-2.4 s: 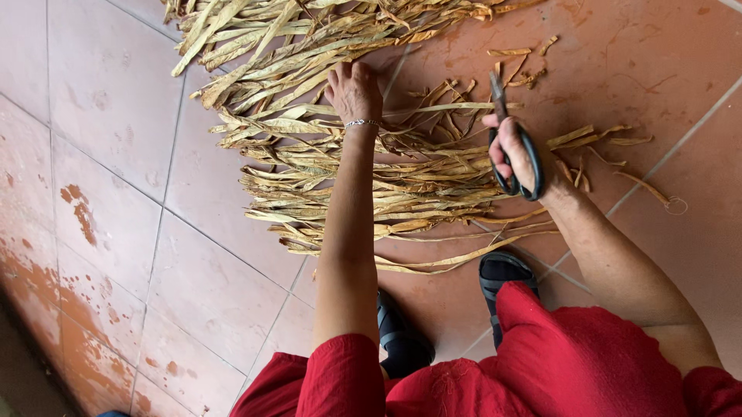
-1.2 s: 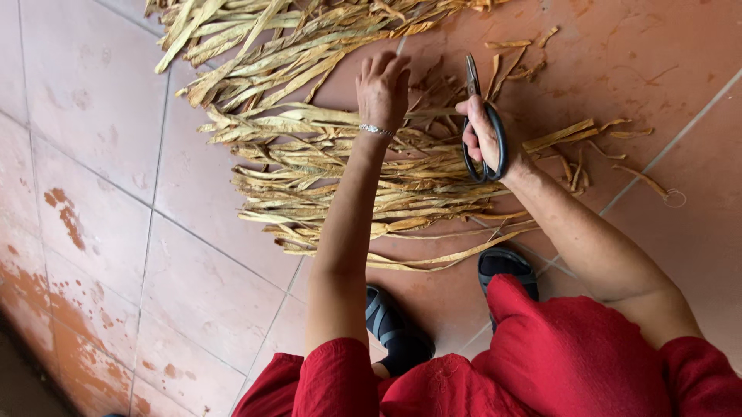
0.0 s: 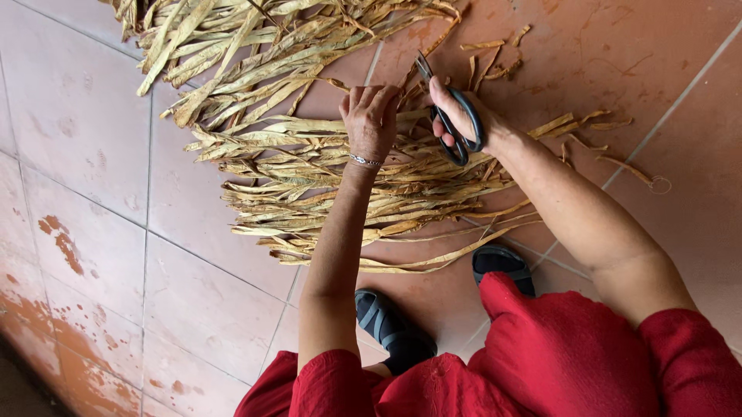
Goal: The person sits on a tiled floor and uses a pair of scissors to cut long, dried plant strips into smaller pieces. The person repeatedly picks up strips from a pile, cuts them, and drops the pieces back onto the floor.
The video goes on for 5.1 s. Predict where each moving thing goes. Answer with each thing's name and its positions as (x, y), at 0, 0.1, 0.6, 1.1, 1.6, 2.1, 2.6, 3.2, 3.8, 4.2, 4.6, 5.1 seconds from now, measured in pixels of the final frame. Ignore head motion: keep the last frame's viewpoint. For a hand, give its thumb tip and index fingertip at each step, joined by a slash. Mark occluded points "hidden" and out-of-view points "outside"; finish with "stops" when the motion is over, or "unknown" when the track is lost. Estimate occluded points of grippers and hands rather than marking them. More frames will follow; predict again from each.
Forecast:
black-handled scissors: (446, 110) (448, 112) (448, 112) (496, 100) (463, 126) (470, 124) (453, 120) (473, 118) (468, 107) (549, 77) (572, 116) (596, 129)
bundle of dried plant strips: (380, 197) (380, 197) (380, 197) (380, 197) (380, 197) (380, 197) (380, 197) (380, 197) (380, 197) (380, 197) (380, 197) (370, 182)
left hand: (397, 96)/(396, 88) (395, 95)/(394, 88) (394, 99)/(392, 92) (397, 53)/(394, 33) (401, 71)/(399, 67) (404, 88)/(403, 82) (402, 90)/(401, 82) (394, 92)/(393, 88) (394, 105)/(395, 102) (391, 104)/(391, 98) (410, 232)/(410, 211) (387, 222)/(386, 196)
right hand: (438, 84)/(432, 111) (440, 87)/(432, 112) (437, 86)/(426, 113) (502, 80)/(471, 91) (452, 106)/(440, 111) (446, 129)/(460, 110) (428, 131)/(455, 85) (464, 97)/(448, 115) (469, 81)/(446, 103) (549, 56)/(514, 69) (596, 90)/(548, 102) (628, 102)/(576, 110)

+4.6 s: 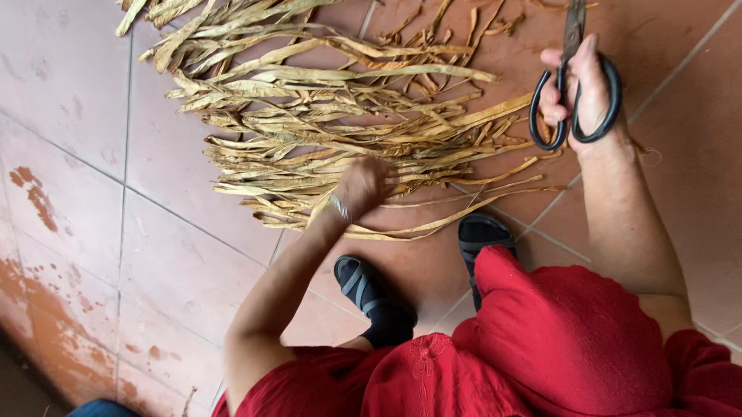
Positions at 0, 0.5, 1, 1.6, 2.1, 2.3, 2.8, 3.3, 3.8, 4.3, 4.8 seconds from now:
black-handled scissors: (573, 70) (596, 82) (707, 38) (647, 41) (518, 60) (432, 42) (387, 21) (413, 15) (394, 22) (366, 19) (368, 19)
bundle of dried plant strips: (354, 160) (361, 138) (340, 68) (346, 87) stops
left hand: (398, 189)/(399, 168) (376, 180)/(376, 153) (362, 126)/(358, 101) (310, 36)/(314, 24) outside outside outside outside outside outside outside
right hand: (601, 38)/(550, 56) (632, 51)/(578, 62) (715, 8)/outside (591, 57)/(616, 17) (467, 69)/(491, 60) (409, 41)/(418, 32) (365, 8)/outside outside/(399, 3) outside outside/(358, 32) outside

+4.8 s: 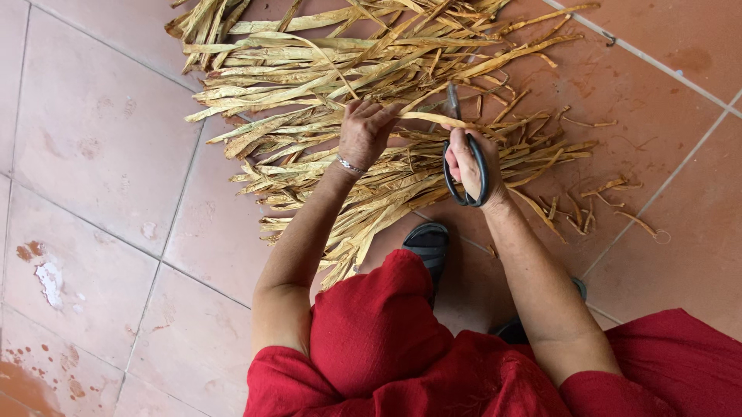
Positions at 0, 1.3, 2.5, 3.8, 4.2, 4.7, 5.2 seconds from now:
black-handled scissors: (461, 148) (462, 142) (522, 145) (513, 166) (516, 162) (547, 157) (508, 190)
left hand: (399, 118)/(401, 106) (416, 133)/(419, 113) (346, 198)/(340, 166) (434, 116)/(435, 119) (483, 121)/(482, 121) (455, 147)/(449, 115) (442, 159)/(439, 148)
right hand: (459, 129)/(444, 131) (446, 127)/(449, 116) (499, 143)/(519, 123) (521, 160)/(495, 141) (512, 156)/(501, 143) (542, 135)/(528, 151) (499, 163)/(487, 182)

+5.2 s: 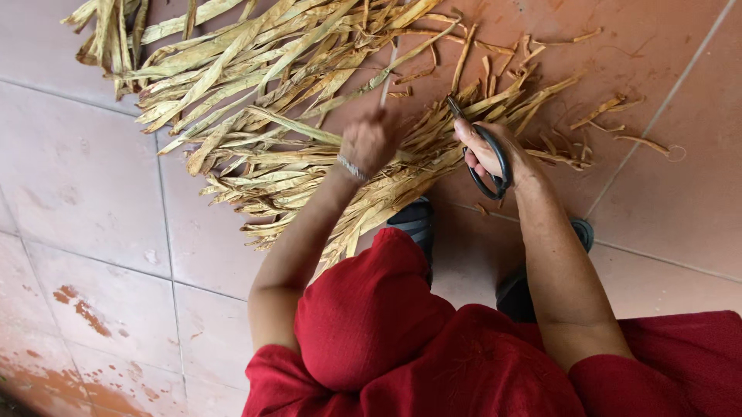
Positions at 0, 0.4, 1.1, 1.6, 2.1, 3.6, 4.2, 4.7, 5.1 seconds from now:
black-handled scissors: (478, 148) (501, 120) (460, 146) (420, 137) (439, 140) (387, 150) (392, 147) (433, 122) (448, 121)
dried plant strip: hidden hidden hidden hidden hidden (340, 83) (341, 82) (361, 94) (376, 96)
left hand: (404, 127)/(398, 115) (415, 98)/(412, 62) (361, 70)/(364, 62) (383, 108)/(380, 101) (357, 85)/(362, 79) (348, 108)/(342, 103) (354, 113)/(345, 103) (353, 113)/(355, 112) (355, 116)/(360, 117)
right hand: (459, 123)/(456, 142) (497, 105)/(476, 102) (444, 132)/(438, 136) (399, 129)/(402, 122) (424, 121)/(419, 130) (374, 132)/(366, 136) (378, 136)/(370, 136) (438, 103)/(416, 97) (456, 99)/(431, 90)

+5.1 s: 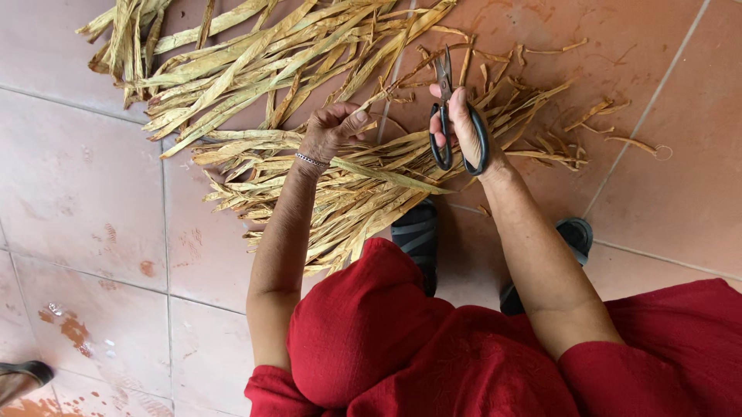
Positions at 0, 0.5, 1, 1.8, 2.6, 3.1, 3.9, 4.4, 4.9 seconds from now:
black-handled scissors: (452, 116) (499, 113) (473, 151) (497, 133) (499, 132) (505, 121) (534, 114) (528, 113) (490, 118)
dried plant strip: hidden hidden hidden hidden (432, 16) (448, 55) (461, 89) stops
left hand: (363, 113)/(366, 116) (388, 150)/(388, 137) (420, 112)/(414, 108) (432, 104)/(434, 104) (390, 50)/(392, 25) (410, 87)/(415, 82) (406, 108)/(414, 101) (400, 53)/(398, 47) (414, 81)/(412, 80)
right hand: (462, 91)/(434, 89) (511, 82)/(479, 89) (461, 130)/(449, 141) (494, 115)/(476, 108) (498, 113)/(479, 118) (503, 102)/(483, 92) (546, 88)/(511, 94) (538, 93)/(509, 94) (489, 100)/(471, 98)

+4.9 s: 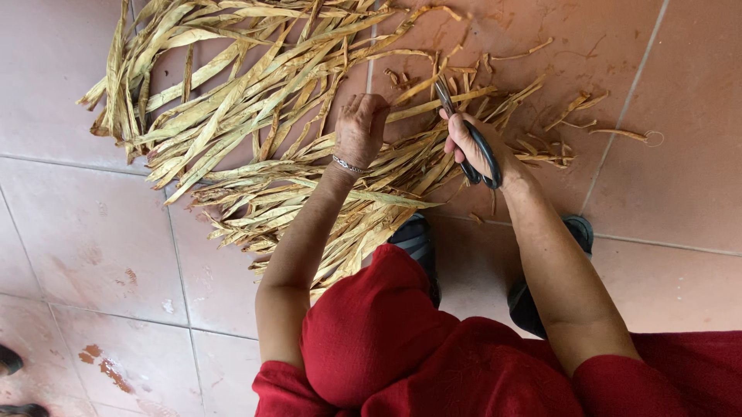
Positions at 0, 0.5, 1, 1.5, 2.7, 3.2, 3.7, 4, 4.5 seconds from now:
black-handled scissors: (461, 133) (461, 145) (459, 145) (476, 136) (453, 153) (413, 158) (423, 153) (445, 140) (433, 151)
dried plant strip: hidden hidden hidden hidden (351, 97) (372, 133) (374, 134) hidden hidden
left hand: (384, 107)/(382, 107) (395, 127)/(391, 123) (393, 125)/(389, 121) (394, 128)/(394, 124) (342, 127)/(341, 123) (357, 148)/(359, 139) (357, 147)/(359, 140) (372, 155)/(369, 148) (337, 115)/(332, 109)
right hand: (454, 119)/(442, 115) (453, 126)/(440, 135) (453, 127)/(439, 126) (496, 103)/(461, 120) (444, 140)/(430, 133) (404, 141)/(390, 144) (417, 128)/(398, 143) (448, 118)/(424, 129) (423, 137)/(414, 132)

